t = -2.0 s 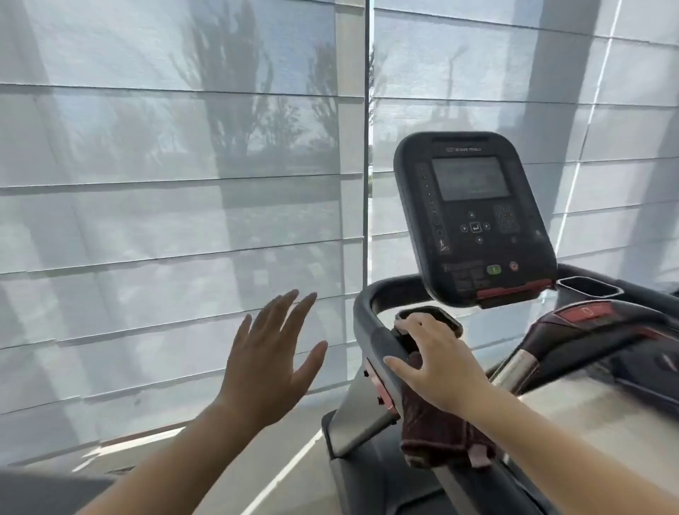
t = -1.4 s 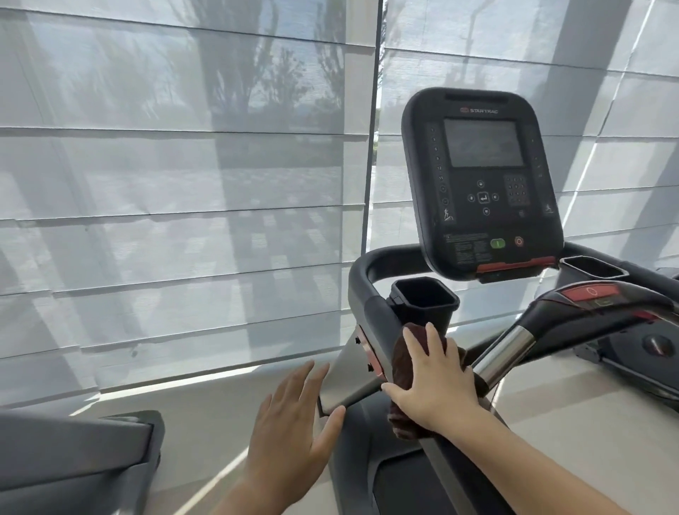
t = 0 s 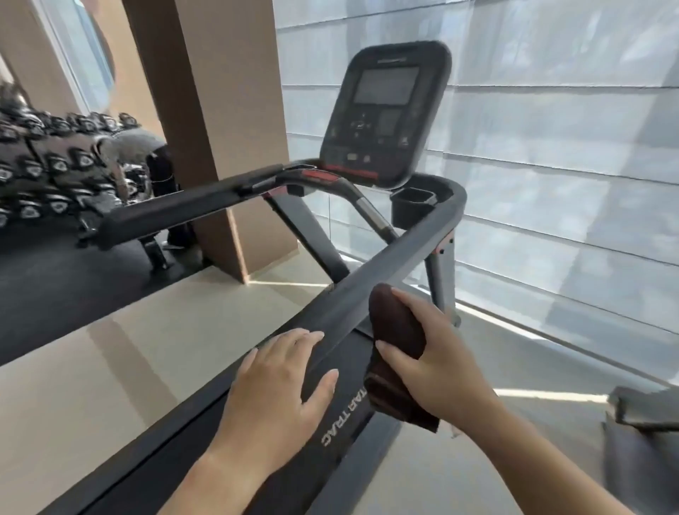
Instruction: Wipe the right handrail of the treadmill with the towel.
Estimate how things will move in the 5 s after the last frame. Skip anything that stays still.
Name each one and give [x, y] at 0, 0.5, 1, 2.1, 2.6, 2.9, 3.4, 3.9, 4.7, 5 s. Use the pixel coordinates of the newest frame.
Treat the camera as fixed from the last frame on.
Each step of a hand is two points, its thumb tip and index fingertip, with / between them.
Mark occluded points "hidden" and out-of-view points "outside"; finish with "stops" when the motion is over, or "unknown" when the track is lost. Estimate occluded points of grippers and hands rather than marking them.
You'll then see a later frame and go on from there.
dark brown towel: [399, 357] [318, 287] [315, 273] [291, 296] [335, 263] [347, 275] [373, 250] [402, 216] [412, 214] [425, 195]
left hand: [334, 369]/[325, 328] [261, 309]/[259, 292] [286, 262]/[289, 251] [289, 257]/[310, 255] [360, 246]/[386, 240] [367, 246]/[396, 243] [381, 221]/[391, 226] [382, 220]/[387, 225] [387, 202]/[390, 206] [385, 198]/[387, 203]
right hand: [376, 345]/[384, 288] [311, 284]/[321, 252] [314, 277]/[327, 252] [298, 299]/[332, 296] [339, 267]/[373, 264] [345, 272]/[376, 274] [370, 253]/[398, 247] [402, 223]/[432, 215] [402, 226]/[430, 212] [422, 207]/[446, 194]

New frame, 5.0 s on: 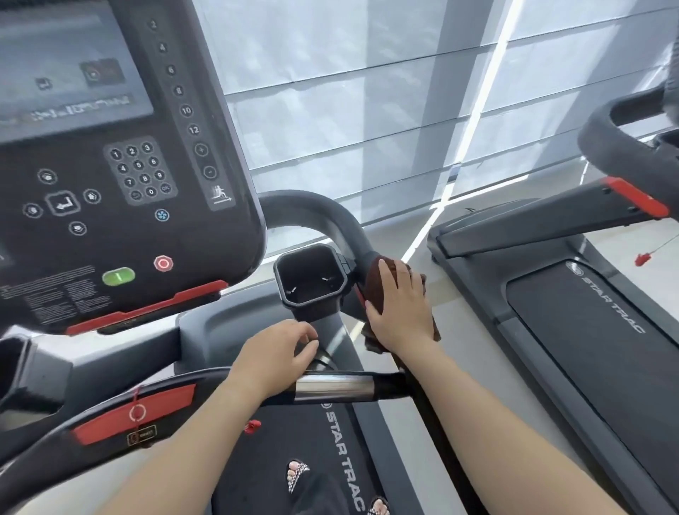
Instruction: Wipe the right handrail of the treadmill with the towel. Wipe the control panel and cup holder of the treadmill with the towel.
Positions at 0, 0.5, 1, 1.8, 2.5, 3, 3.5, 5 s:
dark brown towel: [395, 304] [433, 378] [423, 356] [346, 277] [320, 264] [321, 259] [289, 285] [307, 287]
left hand: [316, 340]/[318, 338] [312, 342]/[315, 343] [309, 343]/[312, 344] [255, 299]/[260, 290] [220, 305]/[223, 287] [219, 303]/[221, 287] stops
right hand: [369, 301]/[383, 261] [398, 377]/[423, 326] [398, 351]/[417, 309] [333, 272]/[349, 234] [300, 261]/[306, 229] [302, 254]/[305, 224] [271, 281]/[269, 250] [289, 285]/[283, 251]

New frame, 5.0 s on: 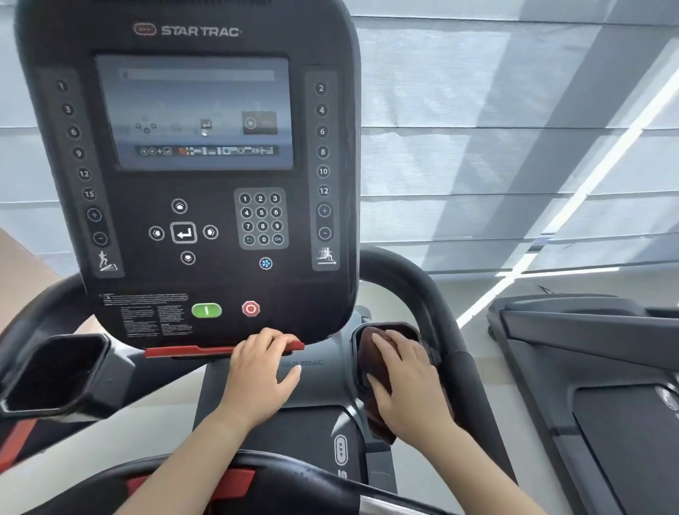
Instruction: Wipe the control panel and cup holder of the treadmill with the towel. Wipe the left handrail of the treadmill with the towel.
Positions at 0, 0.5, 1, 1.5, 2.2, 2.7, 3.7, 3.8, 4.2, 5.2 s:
dark brown towel: [390, 382] [370, 379] [370, 394] [413, 390] [324, 504] outside outside outside outside [244, 496]
left hand: [298, 368]/[296, 348] [296, 367]/[297, 342] [295, 367]/[296, 341] [283, 382]/[288, 355] [275, 429]/[279, 434] [288, 455]/[288, 459] [295, 468]/[292, 471] [295, 470]/[291, 471] [209, 462]/[214, 453] [68, 485]/[89, 492]
right hand: [370, 372]/[372, 331] [342, 382]/[333, 342] [347, 406]/[335, 358] [396, 395]/[402, 353] [303, 489]/[310, 418] [385, 511]/[405, 477] outside/[371, 468] outside/[400, 473] [305, 503]/[313, 452] [205, 465]/[229, 429]

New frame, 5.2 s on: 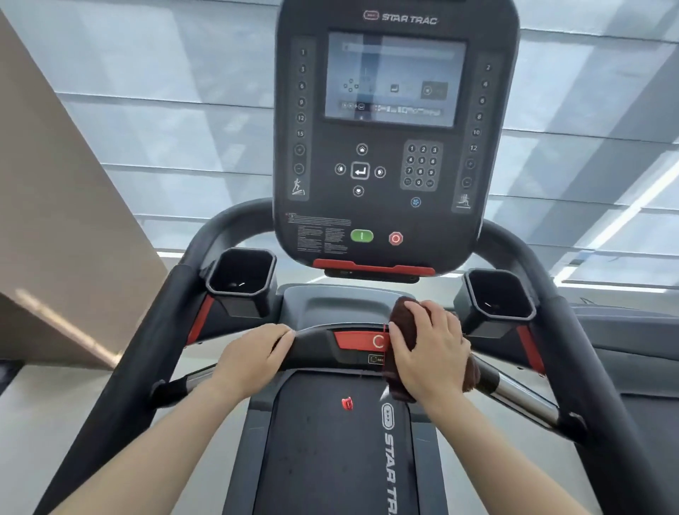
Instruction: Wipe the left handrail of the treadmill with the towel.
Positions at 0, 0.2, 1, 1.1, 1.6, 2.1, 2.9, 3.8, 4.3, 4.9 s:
dark brown towel: [422, 350] [370, 345] [282, 358] [268, 360] [255, 366] [234, 375] [254, 365] [252, 271] [232, 252] [243, 257]
left hand: [289, 331]/[294, 343] [246, 344]/[243, 368] [216, 351]/[219, 361] [177, 362]/[181, 364] [145, 376]/[143, 346] [139, 375]/[140, 347] [138, 376]/[141, 346] [168, 310]/[163, 286] [188, 270]/[181, 254] [187, 268]/[182, 253]
right hand: [393, 326]/[405, 308] [334, 327]/[343, 305] [232, 368]/[243, 335] [218, 367]/[230, 336] [206, 372]/[222, 345] [192, 391]/[201, 360] [215, 367]/[225, 334] [242, 248]/[248, 233] [215, 234]/[221, 219] [216, 247]/[225, 235]

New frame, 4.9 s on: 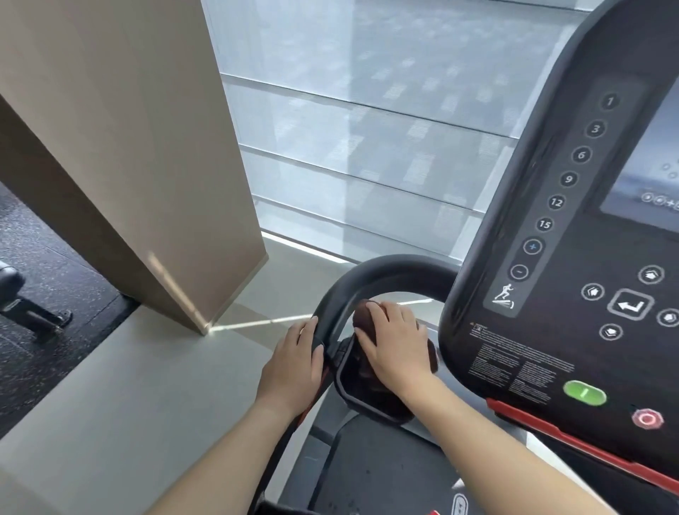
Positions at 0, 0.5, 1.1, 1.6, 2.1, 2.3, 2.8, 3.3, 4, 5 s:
dark brown towel: [386, 346] [380, 345] [405, 399] [401, 412] [391, 389] [373, 360] [365, 395] [358, 404] [380, 419] outside
left hand: [318, 343]/[314, 316] [317, 344]/[314, 316] [317, 344]/[314, 317] [318, 344]/[314, 317] [317, 343]/[314, 317] [317, 342]/[315, 317] [315, 346]/[312, 317] [303, 368]/[298, 334] [304, 365]/[299, 333] outside
right hand: [358, 325]/[368, 306] [354, 324]/[361, 305] [371, 416]/[372, 380] [373, 421]/[376, 386] [375, 376]/[376, 340] [347, 338]/[350, 311] [339, 395]/[339, 364] [326, 431]/[324, 391] [367, 422]/[365, 385] outside/[163, 509]

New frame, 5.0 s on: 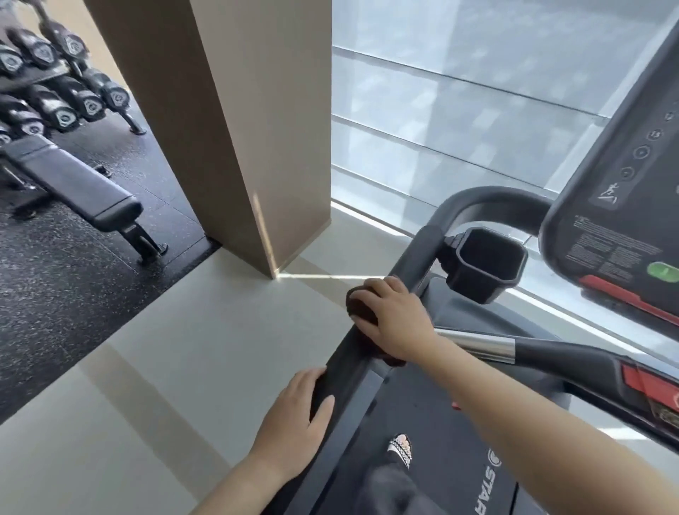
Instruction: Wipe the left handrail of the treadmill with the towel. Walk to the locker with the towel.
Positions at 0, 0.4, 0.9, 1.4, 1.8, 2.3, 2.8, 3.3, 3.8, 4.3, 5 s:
dark brown towel: [375, 319] [350, 369] [363, 359] [367, 353] [339, 384] [266, 491] [306, 437] outside outside outside outside
left hand: [330, 392]/[328, 364] [324, 408]/[321, 380] [323, 408]/[319, 380] [319, 407]/[314, 380] [262, 505]/[261, 460] outside outside outside outside outside outside
right hand: [352, 315]/[353, 295] [327, 361]/[330, 338] [337, 350]/[342, 324] [333, 341]/[339, 322] [305, 364]/[315, 345] [237, 470]/[256, 436] [272, 413]/[285, 384] [206, 514]/[237, 462] outside/[195, 492] outside outside

